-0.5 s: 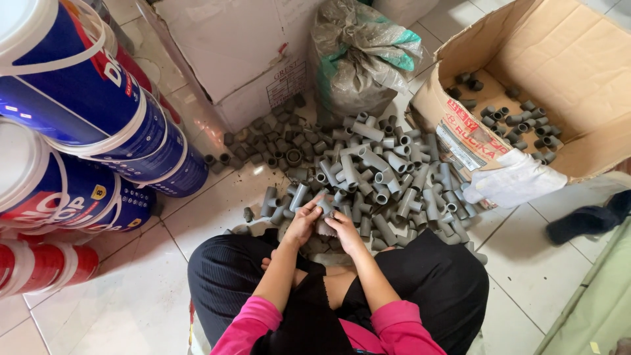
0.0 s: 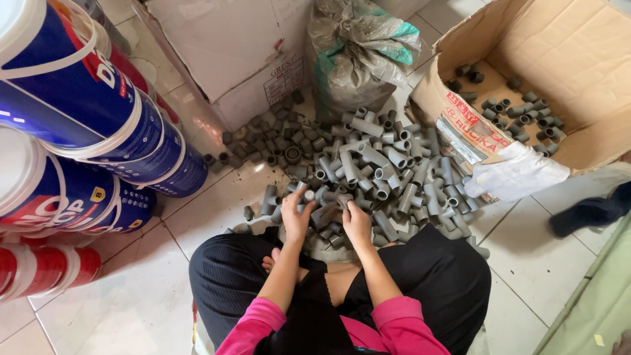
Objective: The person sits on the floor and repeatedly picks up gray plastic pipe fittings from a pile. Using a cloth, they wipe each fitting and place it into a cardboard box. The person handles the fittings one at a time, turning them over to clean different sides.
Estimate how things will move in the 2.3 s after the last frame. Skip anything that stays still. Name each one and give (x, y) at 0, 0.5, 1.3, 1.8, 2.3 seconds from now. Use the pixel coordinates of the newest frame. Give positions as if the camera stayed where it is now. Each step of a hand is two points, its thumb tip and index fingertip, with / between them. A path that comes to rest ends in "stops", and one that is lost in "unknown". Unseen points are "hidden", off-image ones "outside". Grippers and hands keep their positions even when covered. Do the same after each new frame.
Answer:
gray plastic tee pipe fitting: (344, 203) (336, 202) (322, 205) (327, 204) (344, 197)
left hand: (316, 204)/(305, 189) (319, 219)/(317, 204) (324, 209)/(321, 198) (322, 206)/(320, 199) (327, 213)/(317, 199)
right hand: (345, 211)/(345, 208) (338, 212)/(345, 203) (321, 223)/(324, 219) (329, 219)/(326, 214) (343, 211)/(345, 203)

